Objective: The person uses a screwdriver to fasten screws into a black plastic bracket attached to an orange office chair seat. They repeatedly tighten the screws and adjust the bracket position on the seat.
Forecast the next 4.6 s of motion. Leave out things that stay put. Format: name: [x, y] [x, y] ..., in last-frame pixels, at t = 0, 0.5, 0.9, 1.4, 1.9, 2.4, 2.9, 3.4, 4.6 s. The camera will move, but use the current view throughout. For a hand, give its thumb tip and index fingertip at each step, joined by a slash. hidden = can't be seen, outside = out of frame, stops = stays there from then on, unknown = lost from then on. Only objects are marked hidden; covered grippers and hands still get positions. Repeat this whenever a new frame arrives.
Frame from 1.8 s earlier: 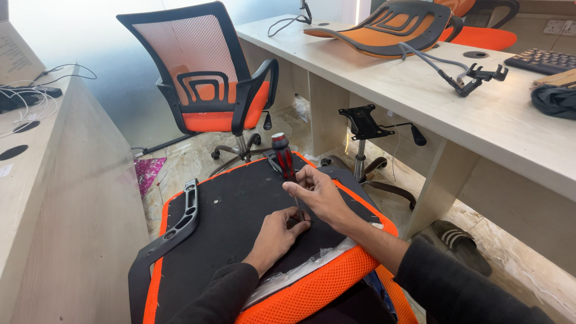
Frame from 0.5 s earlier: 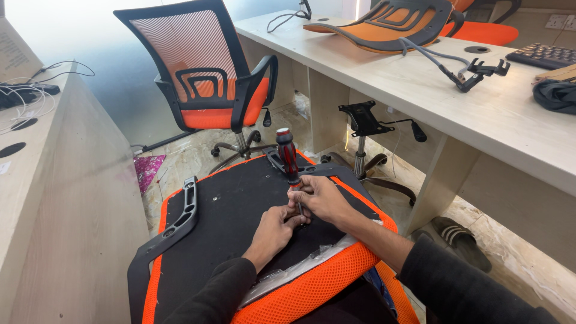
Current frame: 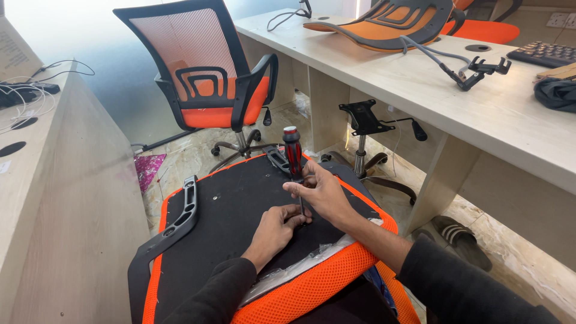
red and black screwdriver: [295, 167] [283, 172] [285, 171] [285, 171] [286, 171] [283, 172] [292, 169] [285, 172] [287, 172]
right hand: [288, 185]/[300, 182] [291, 192]/[285, 197] [290, 197]/[294, 199] [290, 181]/[279, 177] [288, 184]/[280, 177] [279, 189]/[283, 179] [281, 187]/[294, 177] [283, 188]/[293, 183] [290, 185]/[280, 180]

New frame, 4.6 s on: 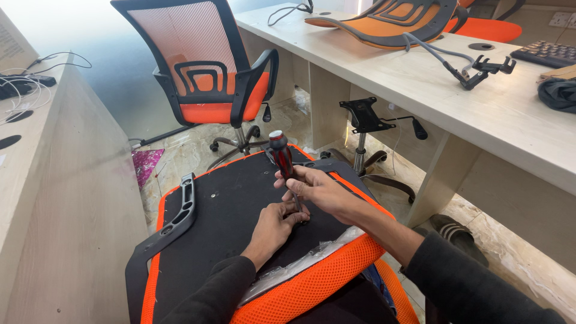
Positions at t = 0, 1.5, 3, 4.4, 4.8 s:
red and black screwdriver: [287, 169] [277, 175] [280, 175] [272, 172] [275, 169]
left hand: [305, 216]/[306, 217] [305, 217]/[302, 216] [307, 218]/[301, 222] [289, 192]/[291, 180] [286, 193]/[291, 184]
right hand: [290, 182]/[280, 177] [278, 189]/[283, 181] [279, 194]/[282, 188] [290, 199]/[284, 178] [288, 203]/[284, 185]

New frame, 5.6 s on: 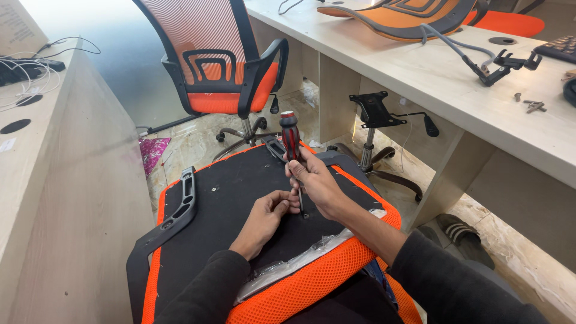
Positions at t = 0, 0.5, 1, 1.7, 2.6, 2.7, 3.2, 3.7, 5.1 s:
red and black screwdriver: [293, 155] [301, 163] [318, 168] [345, 177] [341, 187] [340, 189] [337, 190] [324, 182] [220, 177]
small metal screw: [517, 96] [517, 96] [517, 96] [517, 96] hidden hidden hidden [495, 71] [264, 242]
left hand: [289, 200]/[298, 199] [319, 208]/[318, 202] [339, 206]/[343, 208] [368, 214]/[371, 216] [371, 218]/[375, 222] [369, 219]/[374, 222] [368, 222]/[373, 225] [356, 209]/[361, 214] [250, 198]/[259, 206]
right hand: [291, 162]/[284, 158] [301, 171]/[294, 165] [364, 137]/[356, 140] [509, 134]/[521, 116] [514, 121]/[520, 111] [515, 118]/[518, 116] [529, 117]/[521, 115] [489, 84]/[484, 78] [267, 248]/[265, 245]

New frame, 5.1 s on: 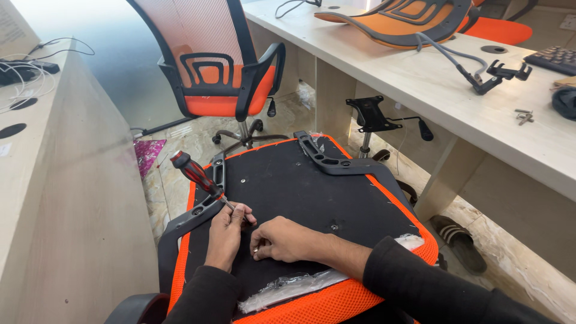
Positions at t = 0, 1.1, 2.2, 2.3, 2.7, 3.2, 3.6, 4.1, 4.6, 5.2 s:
red and black screwdriver: [209, 185] [211, 183] [215, 180] [211, 183] [199, 183] [203, 182] [213, 180] [212, 177] [210, 177] [133, 190]
small metal screw: [256, 251] hidden [237, 254] hidden hidden hidden hidden hidden hidden [246, 246]
left hand: [240, 205]/[250, 213] [240, 206]/[247, 217] [237, 210]/[239, 211] [237, 208]/[240, 209] [230, 204]/[232, 205] [232, 202]/[233, 203] [239, 201]/[240, 202] [237, 202]/[239, 204] [237, 201]/[239, 201] [177, 201]/[186, 203]
right hand: [258, 256]/[257, 253] [248, 257]/[248, 255] [244, 260]/[234, 255] [244, 259]/[234, 256] [240, 258]/[240, 251] [238, 260]/[240, 251] [239, 259]/[246, 251] [240, 255]/[241, 248] [240, 258]/[244, 250] [244, 243]/[244, 241]

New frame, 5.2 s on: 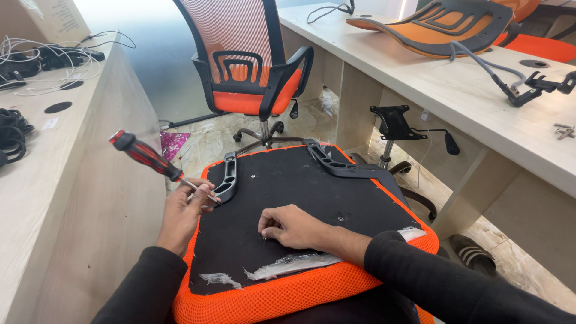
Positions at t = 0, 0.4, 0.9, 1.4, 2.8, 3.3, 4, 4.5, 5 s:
red and black screwdriver: [167, 169] [214, 183] [227, 179] [233, 178] [245, 185] [259, 167] [248, 179] [244, 183] [239, 184]
left hand: [205, 184]/[212, 188] [240, 209]/[245, 211] [245, 208]/[248, 213] [244, 210]/[248, 210] [252, 218]/[250, 194] [265, 243]/[263, 232] [262, 243]/[260, 230] [262, 231]/[260, 224] [261, 232]/[266, 231]
right hand: [263, 233]/[263, 231] [260, 239]/[261, 233] [259, 242]/[263, 235] [258, 244]/[267, 236] [237, 205]/[238, 206] [249, 181]/[247, 189] [242, 201]/[240, 203] [239, 205]/[238, 206] [252, 208]/[245, 210]

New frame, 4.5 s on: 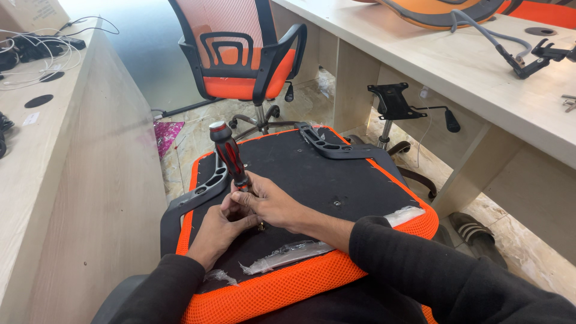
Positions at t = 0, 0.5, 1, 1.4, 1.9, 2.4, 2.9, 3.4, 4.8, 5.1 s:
left hand: [258, 219]/[256, 211] [257, 219]/[262, 218] stops
right hand: [233, 193]/[232, 194] [246, 196]/[240, 198] [246, 197]/[238, 199] [242, 203]/[241, 202] [240, 205]/[245, 202] [240, 205]/[249, 202] [243, 202]/[250, 198] [244, 201]/[249, 199] [241, 202]/[245, 200] [243, 200]/[246, 202]

